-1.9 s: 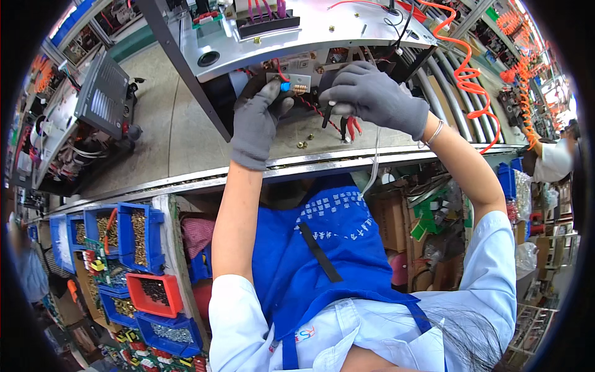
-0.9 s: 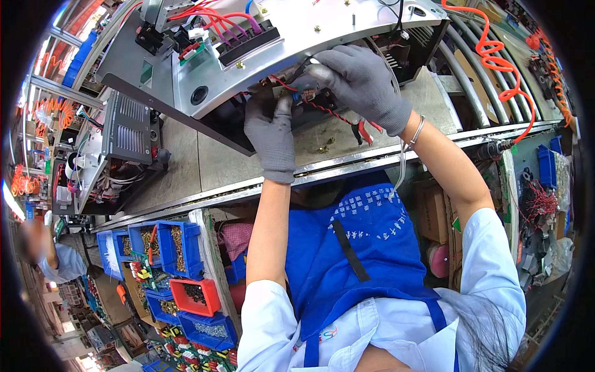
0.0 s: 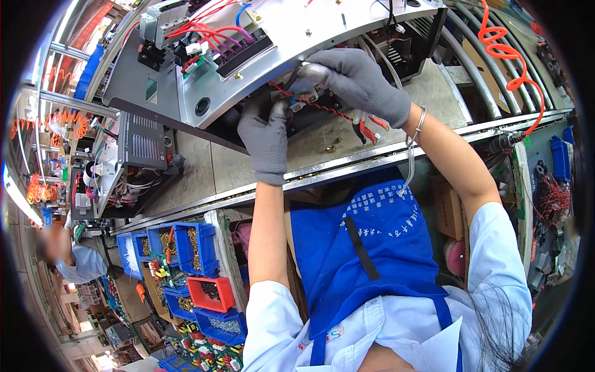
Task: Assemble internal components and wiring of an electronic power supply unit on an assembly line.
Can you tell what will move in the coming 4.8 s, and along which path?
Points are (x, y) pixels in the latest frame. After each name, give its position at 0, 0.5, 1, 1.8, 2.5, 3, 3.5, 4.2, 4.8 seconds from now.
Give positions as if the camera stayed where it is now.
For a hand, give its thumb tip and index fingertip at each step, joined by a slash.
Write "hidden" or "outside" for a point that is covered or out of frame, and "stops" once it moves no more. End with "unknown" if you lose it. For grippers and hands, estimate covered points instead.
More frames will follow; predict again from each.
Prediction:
pneumatic screwdriver with orange coiled hose: (496, 144) (496, 144) (496, 144) (500, 148) (517, 194) (364, 196) (355, 192) (341, 196) (335, 197)
small circuit board with blue component and twisted wire: (300, 97) (296, 91) (293, 89) (285, 98) (295, 88) (293, 87) (287, 93) (287, 92) (292, 84)
left hand: (282, 100)/(275, 90) (283, 95)/(270, 88) (279, 96)/(271, 91) (271, 102)/(254, 96) (278, 93)/(269, 87) (284, 93)/(274, 88) (278, 97)/(268, 91) (284, 97)/(275, 94) (308, 65)/(309, 63)
right hand: (306, 77)/(302, 69) (299, 73)/(313, 67) (304, 70)/(318, 53) (505, 142)/(499, 137) (537, 180)/(506, 161) (368, 224)/(354, 187) (361, 221)/(348, 190) (346, 201)/(334, 180) (340, 192)/(334, 190)

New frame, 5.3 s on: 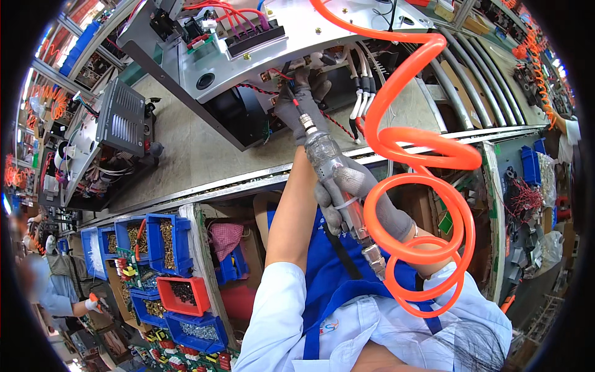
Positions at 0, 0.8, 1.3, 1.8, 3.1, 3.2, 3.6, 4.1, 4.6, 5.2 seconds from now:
pneumatic screwdriver with orange coiled hose: (337, 179) (427, 137) (433, 181) (411, 214) (439, 208) (440, 207) (448, 198) (454, 193) (455, 192) (455, 186)
thick white cable with red end sleeve: (358, 99) (358, 99) (358, 99) (358, 99) (354, 99) (357, 97) (342, 100) (338, 61) (358, 55) (367, 65)
brass bolt: hidden hidden hidden hidden (367, 107) (370, 102) (379, 82) (398, 79) (397, 67) (394, 57)
left hand: (307, 76)/(308, 76) (334, 58)/(322, 33) (312, 128)/(314, 110) (301, 145)/(297, 139) (370, 141)/(369, 141) (369, 140)/(370, 145) (364, 139)/(353, 132) (297, 94)/(296, 83) (295, 69)/(319, 50) (340, 50)/(352, 61)
right hand: (339, 170)/(321, 178) (441, 117)/(410, 124) (454, 167)/(409, 171) (433, 214)/(387, 213) (470, 221)/(411, 204) (468, 223)/(411, 200) (476, 213)/(417, 187) (482, 210)/(425, 180) (484, 217)/(424, 174) (488, 217)/(425, 168)

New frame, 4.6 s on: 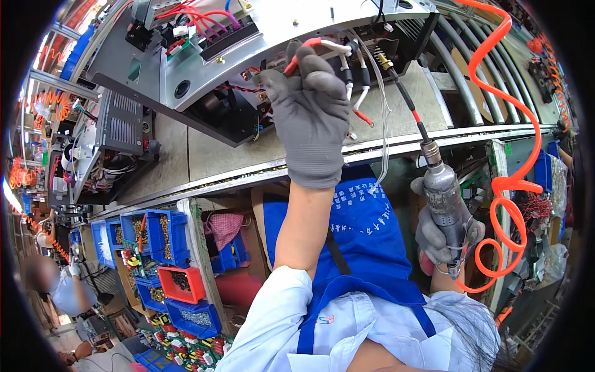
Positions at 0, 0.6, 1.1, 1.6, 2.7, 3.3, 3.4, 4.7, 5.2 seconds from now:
pneumatic screwdriver with orange coiled hose: (445, 205) (445, 199) (455, 206) (459, 212) (385, 218) (377, 217) (374, 215) (350, 197) (360, 197)
thick white cable with red end sleeve: (335, 46) (354, 56) (366, 78) (343, 31) (350, 53) (324, 50) (318, 46) (328, 57) (317, 49)
brass bolt: (382, 58) (379, 47) (392, 49) (410, 54) (319, 110) (325, 111) (323, 109) (310, 95) (315, 86)
left hand: (264, 69)/(289, 46) (318, 42)/(335, 52) (341, 91)/(336, 72) (341, 43)/(342, 50) (345, 60)/(390, 42) (306, 47)/(332, 34) (301, 39)/(328, 35) (330, 67)/(353, 54) (301, 54)/(306, 32)
right hand: (476, 238)/(412, 180) (479, 239)/(411, 175) (474, 234)/(416, 168) (470, 241)/(414, 187) (409, 238)/(352, 205) (390, 240)/(345, 199) unknown

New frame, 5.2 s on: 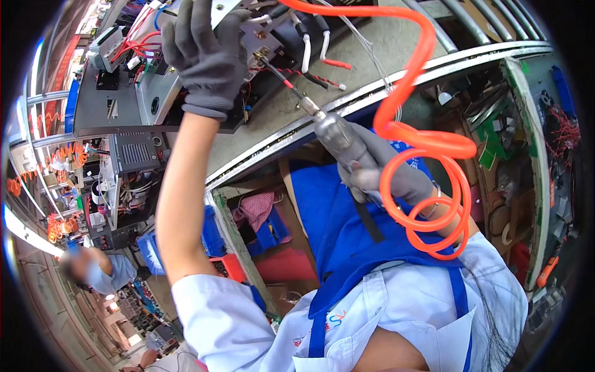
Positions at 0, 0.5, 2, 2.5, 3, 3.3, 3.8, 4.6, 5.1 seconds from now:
pneumatic screwdriver with orange coiled hose: (348, 152) (396, 167) (397, 162) (392, 161) (384, 157) (382, 153) (357, 140) (331, 131) (327, 132)
thick white cable with red end sleeve: (260, 20) (283, 35) (283, 35) (276, 30) (270, 27) (266, 24) (263, 24) stops
brass bolt: (258, 57) (294, 37) (301, 47) (294, 47) (284, 48) (286, 46) (257, 51) hidden hidden
left hand: (244, 31)/(234, 12) (277, 71)/(242, 76) (266, 65)/(246, 59) (261, 53)/(246, 51) (246, 48)/(246, 49) (243, 50)/(244, 44) (230, 55)/(232, 43) (225, 50)/(230, 36) (226, 49)/(232, 37)
right hand: (353, 187)/(329, 145) (406, 211)/(377, 149) (412, 202)/(380, 145) (410, 200)/(378, 146) (403, 195)/(369, 139) (397, 190)/(369, 138) (367, 180)/(345, 134) (336, 160)/(325, 135) (319, 160)/(308, 128)

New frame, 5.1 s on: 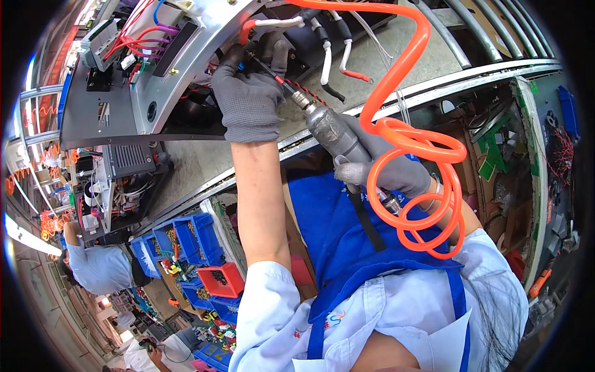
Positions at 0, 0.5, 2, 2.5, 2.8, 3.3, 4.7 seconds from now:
pneumatic screwdriver with orange coiled hose: (342, 146) (340, 144) (280, 109) (272, 83) (275, 81) (275, 75) (282, 79)
left hand: (235, 46)/(242, 33) (233, 45)/(240, 33) (243, 28)/outside (254, 35)/(274, 23) (246, 35)/(249, 33) (238, 30)/(245, 27) (233, 33)/(239, 26)
right hand: (333, 176)/(321, 140) (333, 175)/(321, 131) (257, 117)/(259, 103) (277, 74)/(264, 66) (277, 68)/(265, 59) (270, 65)/(259, 58) (275, 67)/(263, 59)

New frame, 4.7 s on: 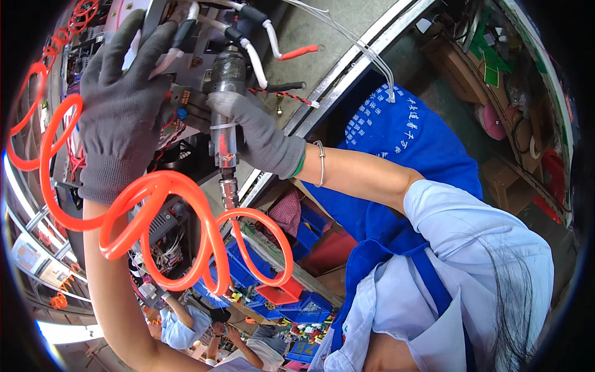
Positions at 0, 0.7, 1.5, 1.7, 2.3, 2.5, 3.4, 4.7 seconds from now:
pneumatic screwdriver with orange coiled hose: (226, 102) (297, 163) (303, 153) (302, 143) (305, 157) (312, 151) (302, 154) (298, 149)
small circuit board with blue component and twisted wire: (183, 104) (183, 104) (183, 104) (183, 104) (175, 116) (174, 109) (172, 109) (175, 104)
left hand: (151, 97)/(150, 89) (151, 90)/(151, 89) (166, 77)/(172, 54) (171, 77)/(180, 51) (170, 122)/(202, 98) (159, 121)/(191, 83) (150, 129)/(177, 83) (155, 125)/(168, 88)
right hand: (209, 99)/(199, 93) (291, 186)/(283, 168) (306, 185)/(289, 160) (302, 180)/(285, 142) (308, 179)/(302, 163) (314, 178)/(300, 147) (297, 162)/(304, 161) (279, 144)/(286, 159)

